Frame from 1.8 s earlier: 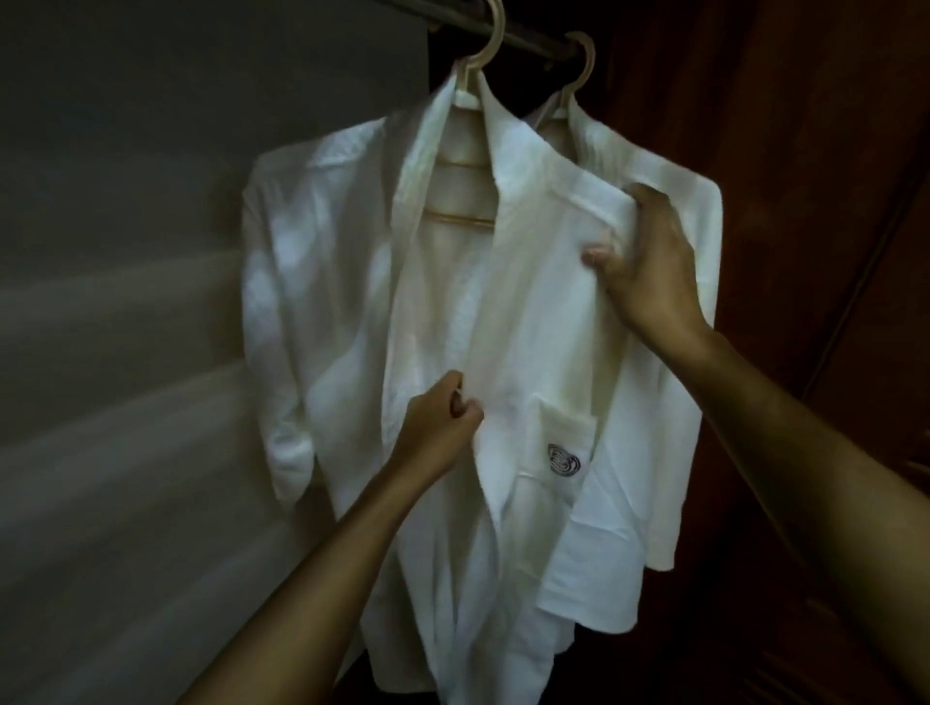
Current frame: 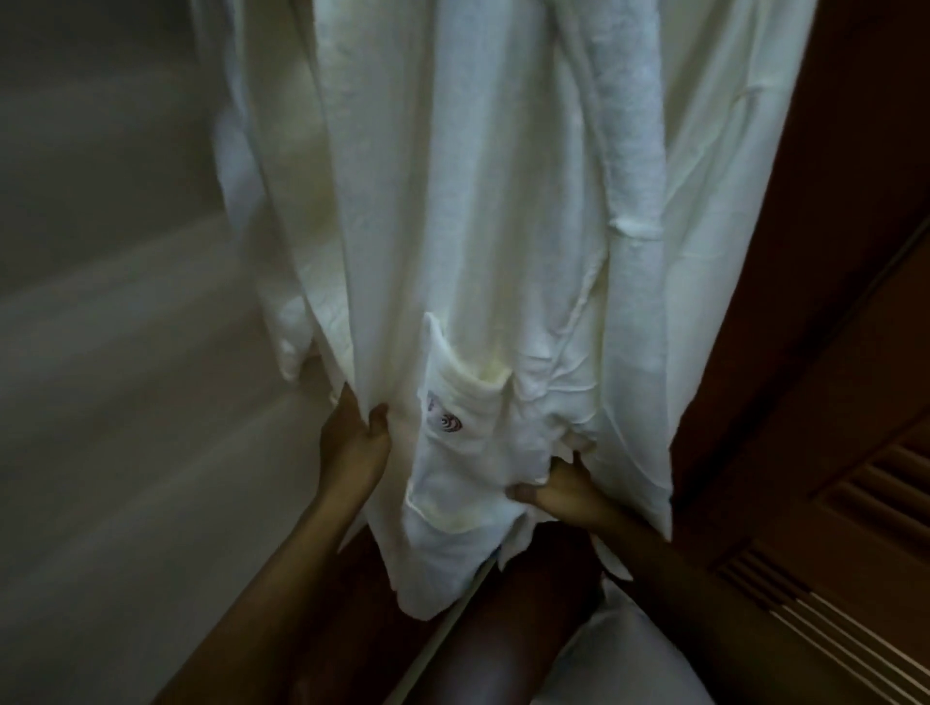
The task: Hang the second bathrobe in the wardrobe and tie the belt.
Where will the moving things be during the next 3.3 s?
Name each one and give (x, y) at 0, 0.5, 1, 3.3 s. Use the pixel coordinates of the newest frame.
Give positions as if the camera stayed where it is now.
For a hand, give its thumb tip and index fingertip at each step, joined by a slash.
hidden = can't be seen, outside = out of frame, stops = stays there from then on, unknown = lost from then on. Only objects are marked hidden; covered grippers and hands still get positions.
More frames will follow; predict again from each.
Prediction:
white bathrobe with pocket logo: (450, 291) (529, 314) (528, 271) (417, 307)
white bathrobe belt: hidden hidden (632, 558) (285, 496)
left hand: (380, 405)/(368, 381) (538, 477)/(505, 430) (610, 379)/(587, 343) (293, 502)/(292, 494)

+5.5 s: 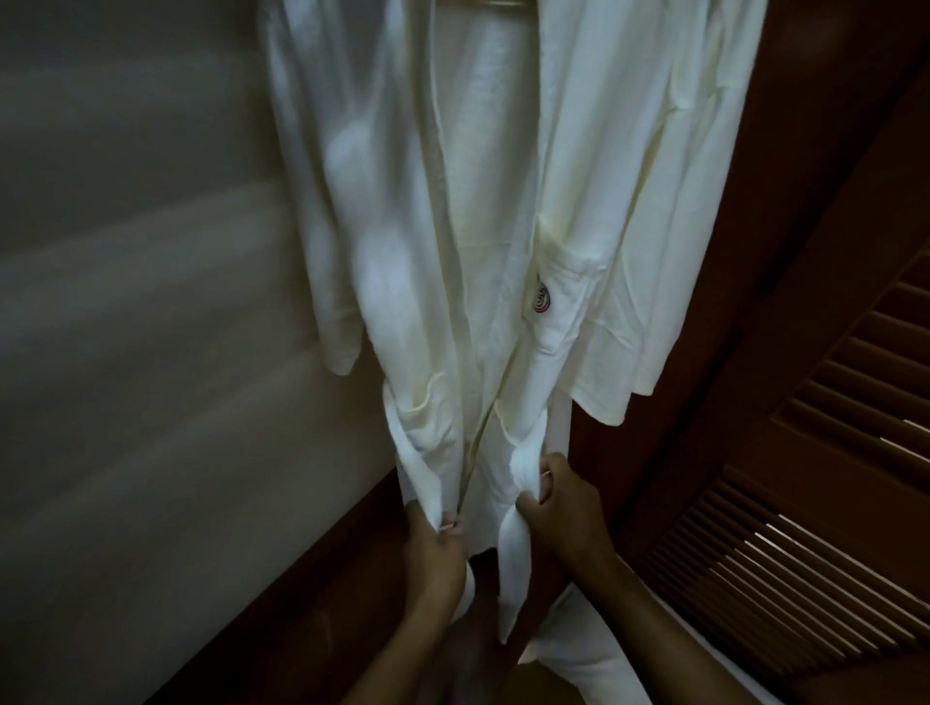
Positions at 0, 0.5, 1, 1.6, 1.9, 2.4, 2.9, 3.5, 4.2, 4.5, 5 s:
white bathrobe with pocket logo: (472, 269) (478, 273) (477, 277) (476, 277) (472, 280) (473, 279) (470, 280) (467, 288) (464, 277) (471, 276) (468, 283)
white bathrobe belt: (472, 487) (474, 483) (478, 462) (482, 457) (485, 446) (468, 442) (468, 454) (462, 460) (468, 457) (468, 456) (475, 465)
left hand: (453, 529)/(442, 504) (492, 512)/(467, 479) (489, 532)/(496, 524) (467, 476)/(452, 494) (435, 499)/(437, 489) (424, 472)/(428, 476) (465, 452)/(466, 476) (443, 479)/(442, 482) (435, 494)/(430, 489) (446, 494)/(436, 466) (475, 472)/(479, 472)
right hand: (519, 496)/(530, 480) (515, 462)/(500, 455) (481, 464)/(483, 470) (513, 493)/(513, 487) (517, 463)/(509, 468) (493, 448)/(486, 470) (493, 501)/(499, 510) (510, 468)/(528, 472) (492, 493)/(495, 485) (489, 489)/(491, 483) (493, 502)/(508, 511)

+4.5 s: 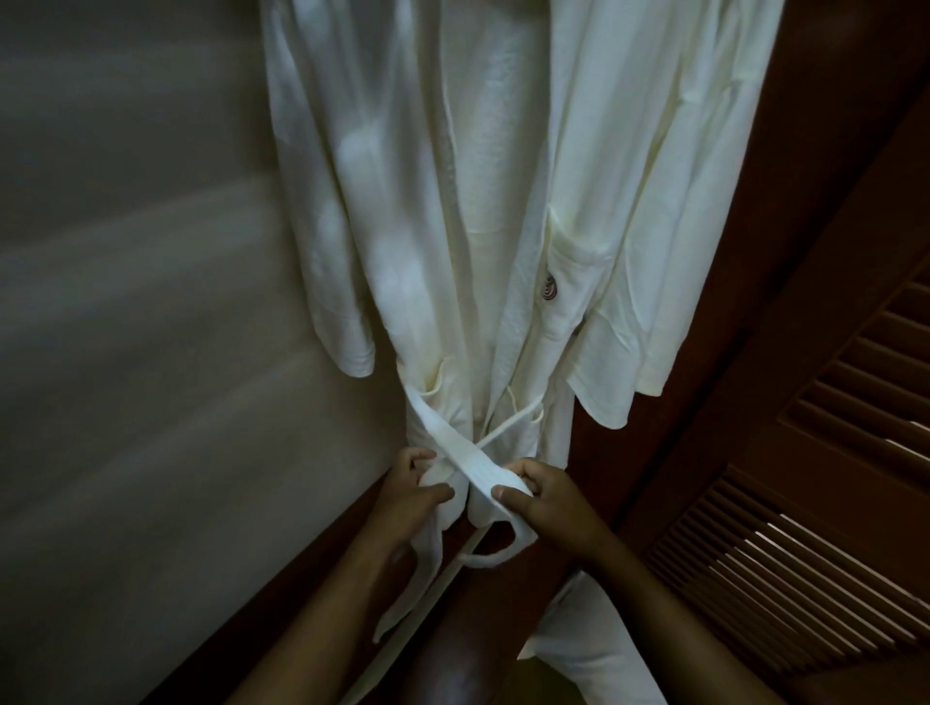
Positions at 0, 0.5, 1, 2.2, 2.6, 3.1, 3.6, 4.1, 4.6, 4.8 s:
white bathrobe with pocket logo: (477, 273) (474, 280) (476, 282) (474, 278) (471, 278) (474, 282) (474, 263) (471, 252) (477, 220) (480, 222)
white bathrobe belt: (472, 456) (479, 465) (475, 472) (486, 441) (480, 443) (468, 461) (470, 381) (461, 388) (496, 320) (496, 320)
left hand: (450, 495)/(440, 466) (480, 473)/(483, 472) (475, 481)/(470, 466) (445, 445)/(446, 439) (458, 443)/(461, 440) (458, 482)/(459, 453) (392, 367)/(387, 372) (381, 390)/(375, 393) (441, 204)/(418, 192) (458, 71)/(402, 43)
right hand: (493, 490)/(496, 484) (497, 502)/(512, 512) (497, 480)/(490, 474) (576, 449)/(588, 420) (522, 479)/(544, 457) (492, 440)/(500, 448) (569, 404)/(574, 407) (547, 441)/(558, 439) (533, 214)/(543, 198) (524, 92)/(576, 42)

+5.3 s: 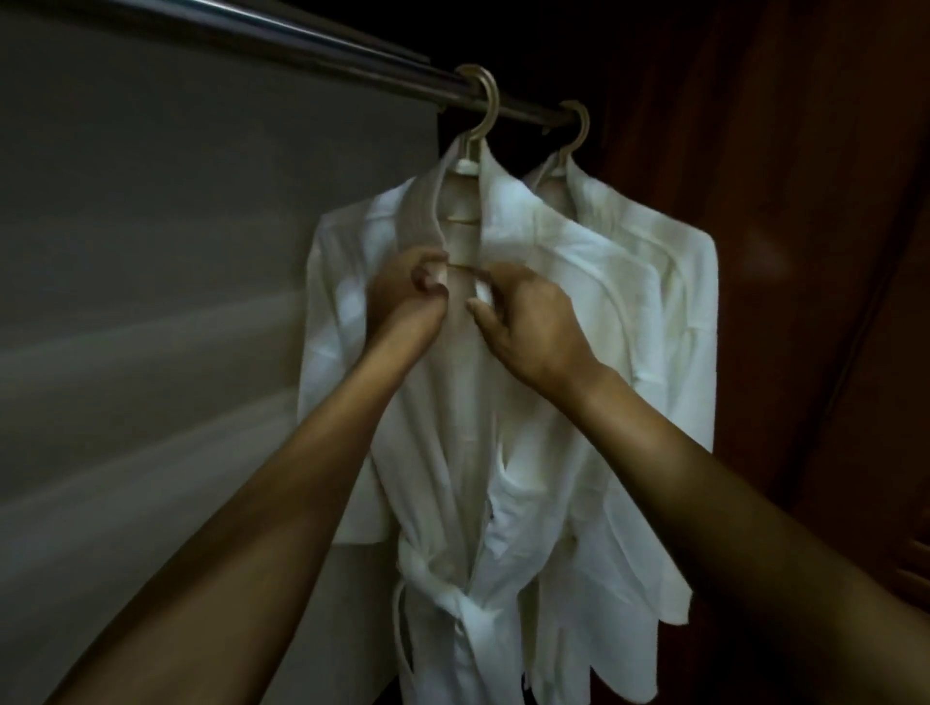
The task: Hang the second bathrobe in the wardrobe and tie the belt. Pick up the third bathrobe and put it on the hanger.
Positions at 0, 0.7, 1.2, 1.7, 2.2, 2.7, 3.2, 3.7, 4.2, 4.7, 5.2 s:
white bathrobe with pocket logo: (472, 451) (520, 429) (547, 409) (534, 413) (530, 422) (530, 422) (530, 422) hidden hidden hidden hidden
beige plastic hanger: (464, 211) (535, 204) (540, 208) (537, 205) (539, 209) (539, 209) hidden hidden hidden hidden hidden
left hand: (427, 272)/(442, 253) (476, 260)/(460, 236) (584, 254)/(568, 271) (546, 245)/(539, 250) (514, 411)/(528, 405) (566, 587)/(583, 592) outside unknown
right hand: (474, 292)/(479, 280) (561, 189)/(545, 161) (614, 217)/(607, 190) (681, 276)/(673, 243) (703, 400)/(718, 356) (865, 657)/(848, 622) unknown

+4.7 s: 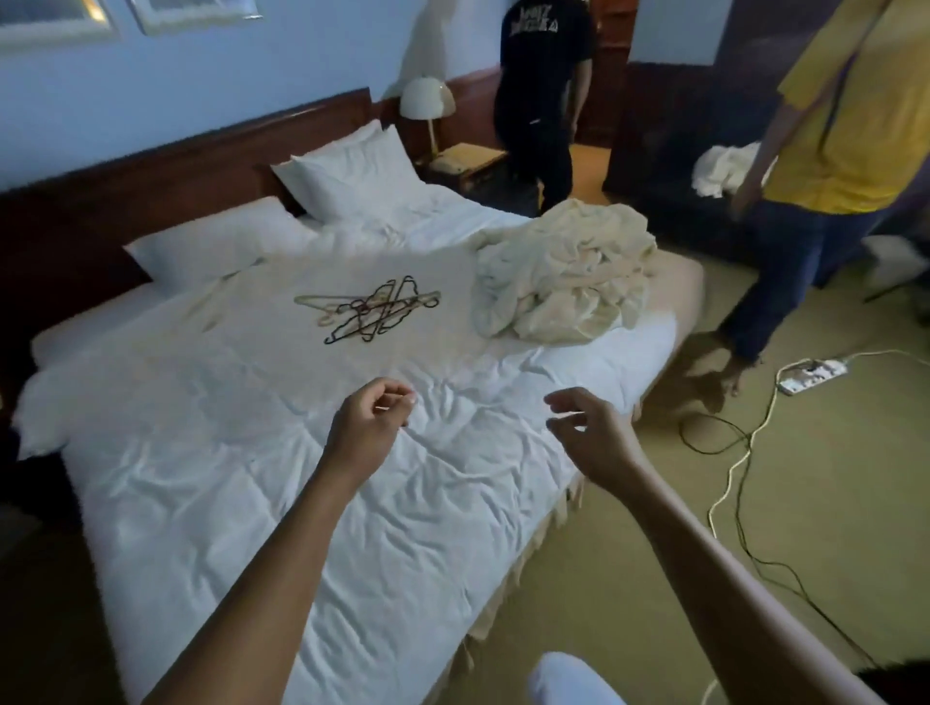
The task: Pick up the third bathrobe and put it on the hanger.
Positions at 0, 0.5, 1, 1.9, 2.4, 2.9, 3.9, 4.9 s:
cream-white bathrobe: (567, 262) (567, 262) (567, 262) (583, 250) (547, 194) (474, 180) (448, 166) (443, 325)
left hand: (412, 397)/(414, 399) (544, 289)/(545, 291) (562, 236)/(563, 236) (570, 233)/(566, 238) (529, 129)/(535, 132) (450, 79)/(454, 90) (433, 135)/(426, 129) (389, 301)/(366, 289)
right hand: (550, 423)/(544, 405) (638, 300)/(634, 290) (633, 230)/(628, 225) (615, 229)/(605, 230) (569, 174)/(561, 166) (510, 166)/(513, 137) (458, 54)/(441, 63) (418, 250)/(414, 252)

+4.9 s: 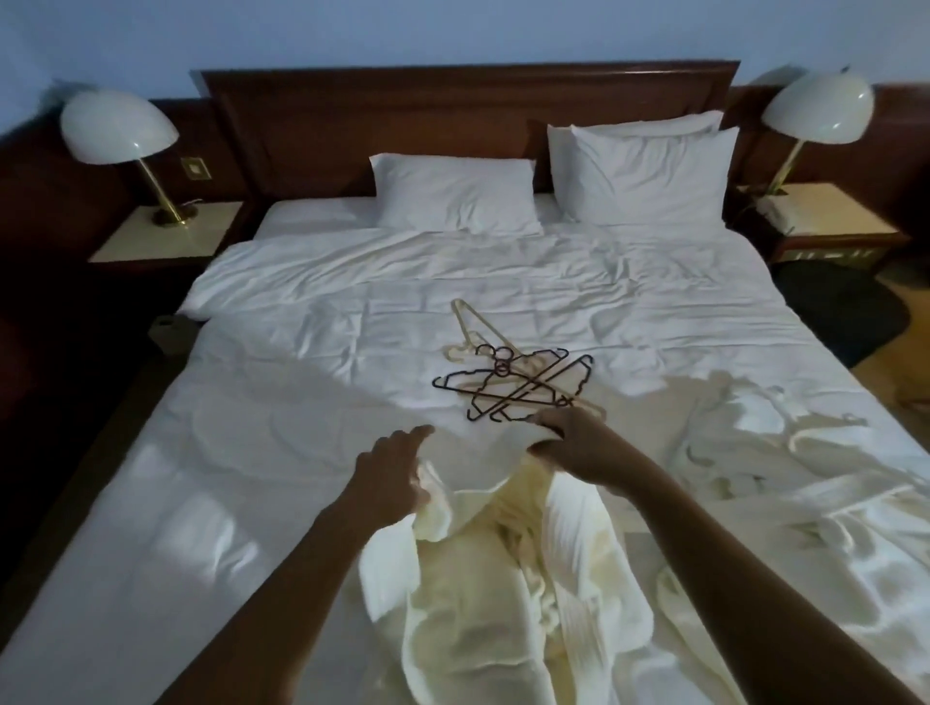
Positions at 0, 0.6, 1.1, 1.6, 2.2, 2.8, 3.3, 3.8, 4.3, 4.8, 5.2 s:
cream-white bathrobe: (501, 567) (513, 517) (510, 545) (502, 520) (502, 532) (504, 547) (504, 552) (507, 548) (506, 541) stops
dark maroon plastic hanger: (509, 385) (509, 385) (509, 385) (515, 382) (514, 397) (518, 546) (505, 552) (501, 546) (496, 534) (492, 502) (506, 504)
left hand: (427, 497)/(429, 436) (450, 416)/(438, 429) (440, 490)/(431, 492) (437, 487)/(432, 490) (439, 487)/(435, 484) (431, 464)/(447, 475) (448, 469)/(460, 474) (454, 472)/(457, 471) (459, 465)/(460, 463) (469, 468)/(472, 473) (465, 479)/(478, 477)
right hand: (531, 453)/(524, 448) (594, 415)/(582, 407) (541, 422)/(544, 432) (513, 375)/(507, 354) (519, 384)/(518, 368) (503, 497)/(500, 505) (496, 497)/(489, 505) (493, 497)/(486, 504) (489, 482)/(486, 491) (488, 459)/(488, 456) (474, 450)/(480, 452)

